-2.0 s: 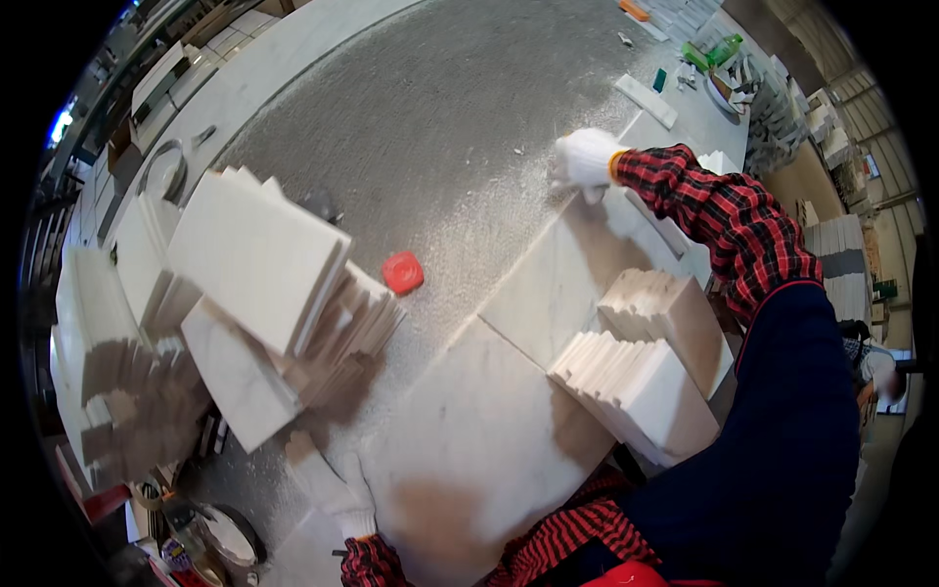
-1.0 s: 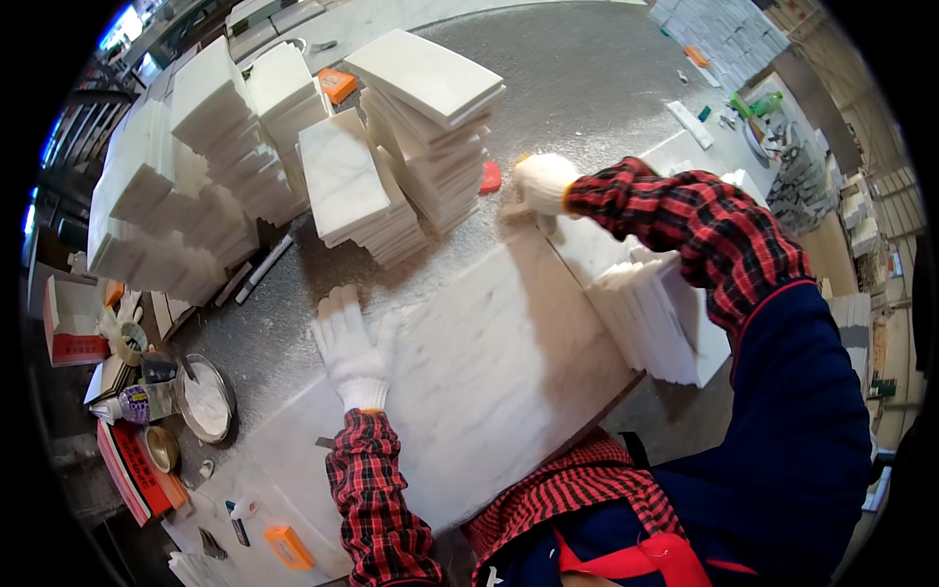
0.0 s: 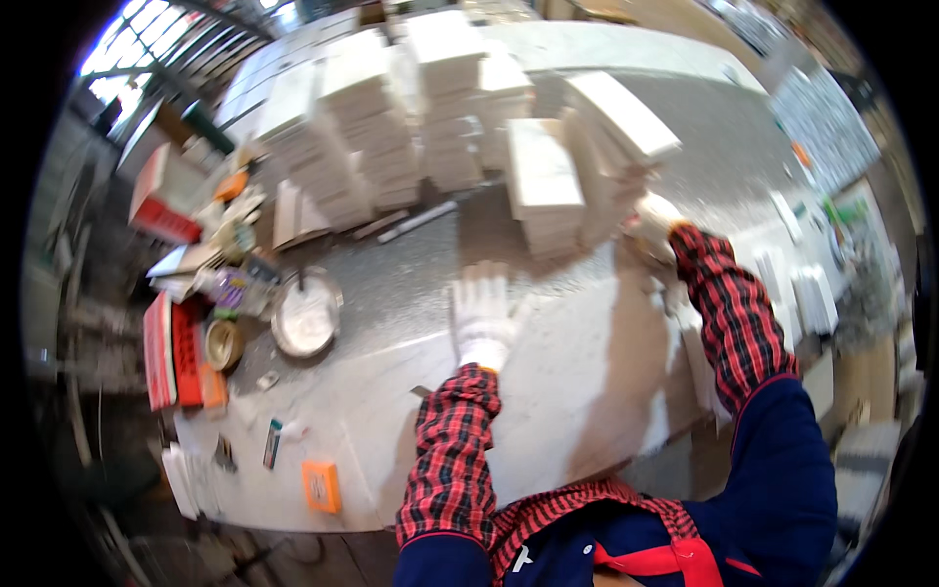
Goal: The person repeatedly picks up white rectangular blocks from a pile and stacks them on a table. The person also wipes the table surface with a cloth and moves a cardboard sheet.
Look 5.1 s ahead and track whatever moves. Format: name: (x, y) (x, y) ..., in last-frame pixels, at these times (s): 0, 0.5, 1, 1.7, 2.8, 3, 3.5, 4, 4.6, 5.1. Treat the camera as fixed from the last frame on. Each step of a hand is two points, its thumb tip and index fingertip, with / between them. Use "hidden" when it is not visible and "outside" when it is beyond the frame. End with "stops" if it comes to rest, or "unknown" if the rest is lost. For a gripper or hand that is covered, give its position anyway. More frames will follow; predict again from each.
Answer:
dirty work glove with yellow cuff (wiping rag): (656, 273) (656, 273) (656, 273) (664, 262) (572, 298) (562, 296) (534, 321) (577, 357) (588, 388) (588, 388)
red tape measure: (634, 223) (670, 257) (357, 268) (372, 253) stops
left hand: (529, 299)/(495, 265) (535, 296)/(501, 267) (538, 312)/(516, 295) (536, 299)/(509, 265) (494, 282)/(477, 255) (476, 285)/(460, 257) (414, 380)/(400, 354) (406, 419)/(387, 398) (415, 414)/(394, 394) (418, 414)/(399, 394)
right hand: (628, 224)/(632, 213) (691, 280)/(680, 254) (367, 280)/(361, 241) (660, 267)/(676, 230) (569, 288)/(571, 279) (555, 298)/(552, 279) (524, 334)/(520, 329) (577, 372)/(559, 345) (498, 313)/(527, 278) (500, 300)/(507, 291)

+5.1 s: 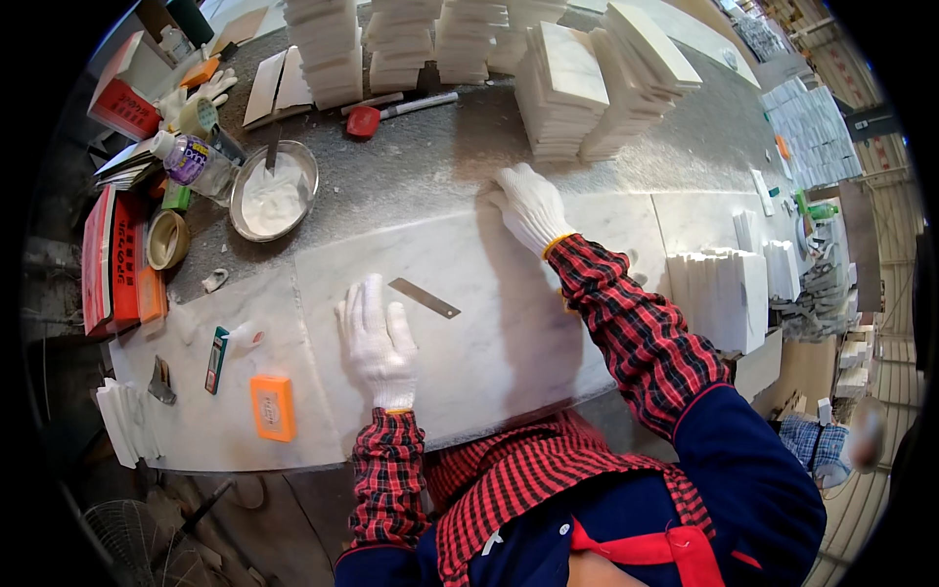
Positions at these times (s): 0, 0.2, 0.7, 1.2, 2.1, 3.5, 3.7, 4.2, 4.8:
left hand: (393, 306)/(374, 280) (399, 306)/(380, 280) (353, 401)/(327, 376) (454, 541)/(434, 524) (516, 488)/(510, 476) (478, 505)/(461, 485) (443, 453)/(420, 436) (390, 374)/(371, 362) (403, 369)/(380, 356)
right hand: (495, 193)/(502, 186) (503, 192)/(508, 187) (516, 159)/(505, 154) (485, 396)/(472, 399) (522, 237)/(515, 240) (495, 468)/(482, 444) (549, 279)/(544, 246) (514, 185)/(507, 182) (482, 189)/(504, 173)

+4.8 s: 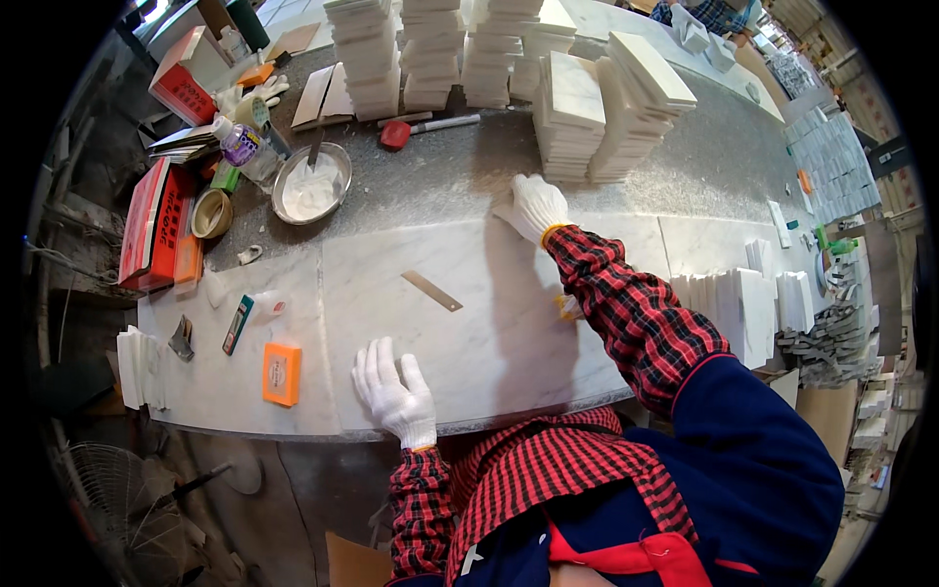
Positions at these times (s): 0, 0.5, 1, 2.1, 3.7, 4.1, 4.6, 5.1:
left hand: (405, 358)/(385, 343) (409, 360)/(389, 344) (402, 358)/(385, 344) (450, 542)/(440, 533) (475, 516)/(464, 501) (387, 394)/(371, 379) (384, 370)/(373, 358) (385, 371)/(372, 358)
right hand: (497, 205)/(519, 192) (504, 208)/(508, 205) (516, 187)/(510, 183) (501, 431)/(491, 432) (490, 463)/(479, 438) (522, 253)/(522, 241) (517, 194)/(496, 180) (527, 210)/(491, 216)

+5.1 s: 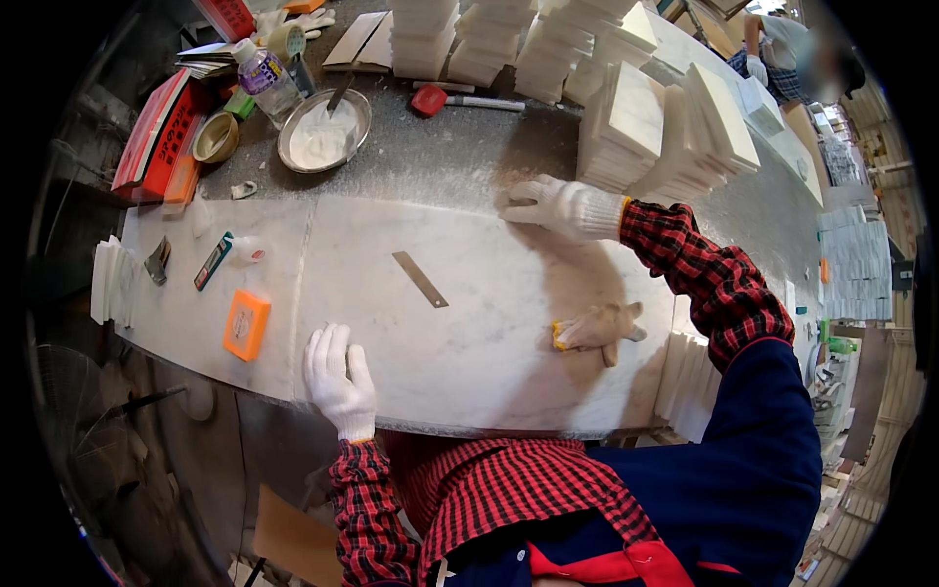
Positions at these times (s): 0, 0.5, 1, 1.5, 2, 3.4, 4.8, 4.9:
left hand: (353, 348)/(343, 331) (349, 351)/(340, 334) (348, 349)/(340, 333) (354, 336)/(345, 325) (343, 485)/(333, 472) (412, 507)/(403, 493) (342, 345)/(337, 330) (345, 346)/(339, 332)
right hand: (546, 218)/(507, 214) (536, 232)/(518, 219) (527, 207)/(518, 200) (534, 163)/(519, 151) (432, 438)/(424, 440) (430, 458)/(425, 438) (540, 201)/(533, 192) (543, 199)/(528, 187)

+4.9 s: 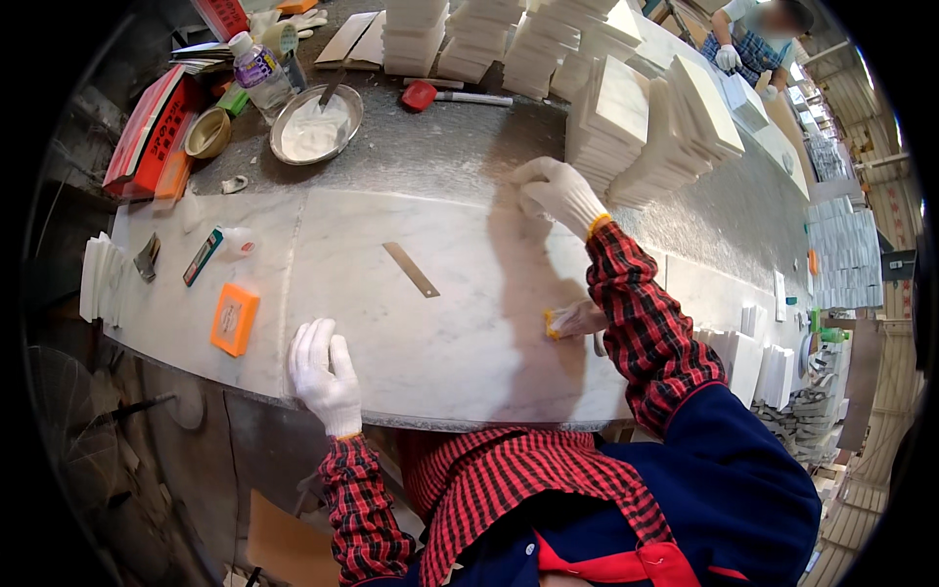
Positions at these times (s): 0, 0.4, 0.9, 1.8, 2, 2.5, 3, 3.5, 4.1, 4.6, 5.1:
left hand: (335, 339)/(329, 325) (336, 338)/(330, 325) (332, 340)/(326, 326) (334, 341)/(327, 329) (337, 335)/(329, 325) (341, 326)/(331, 314) (334, 458)/(324, 445) (445, 493)/(439, 484) (423, 503)/(415, 491) (334, 400)/(325, 383) (331, 331)/(326, 320)
right hand: (533, 189)/(518, 179) (539, 205)/(507, 177) (528, 209)/(509, 194) (518, 200)/(513, 191) (516, 192)/(512, 185) (535, 192)/(530, 194) (465, 434)/(464, 441) (552, 290)/(544, 292) (449, 405)/(457, 389) (485, 293)/(484, 260) (510, 186)/(497, 180)

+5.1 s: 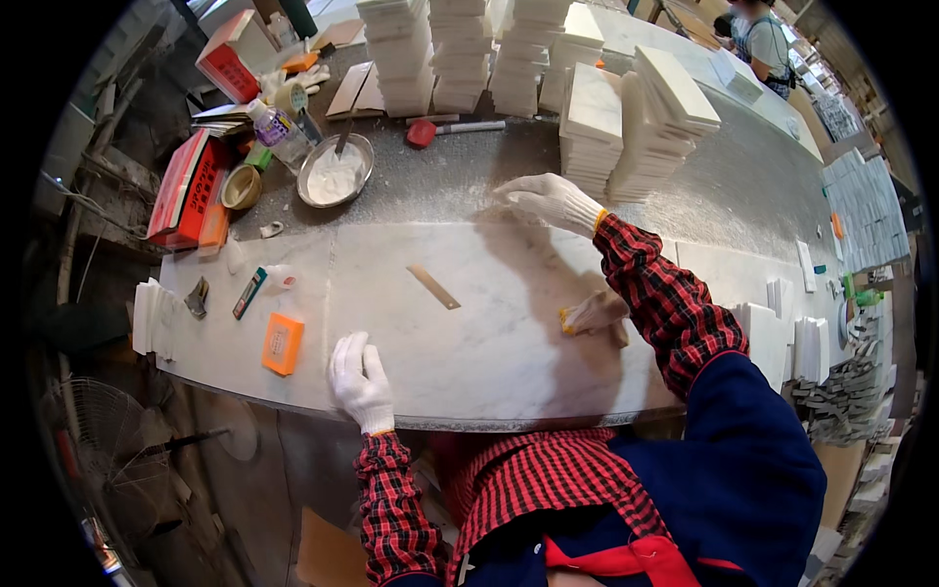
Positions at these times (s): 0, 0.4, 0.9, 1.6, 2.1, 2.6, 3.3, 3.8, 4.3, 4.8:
right hand: (512, 200)/(502, 198) (528, 191)/(520, 192) (540, 203)/(533, 204) (505, 207)/(497, 207) (513, 212)/(505, 212) (502, 209)/(492, 208) (471, 206)/(464, 206) (421, 187)/(417, 192) (486, 202)/(488, 199) (497, 193)/(488, 190)

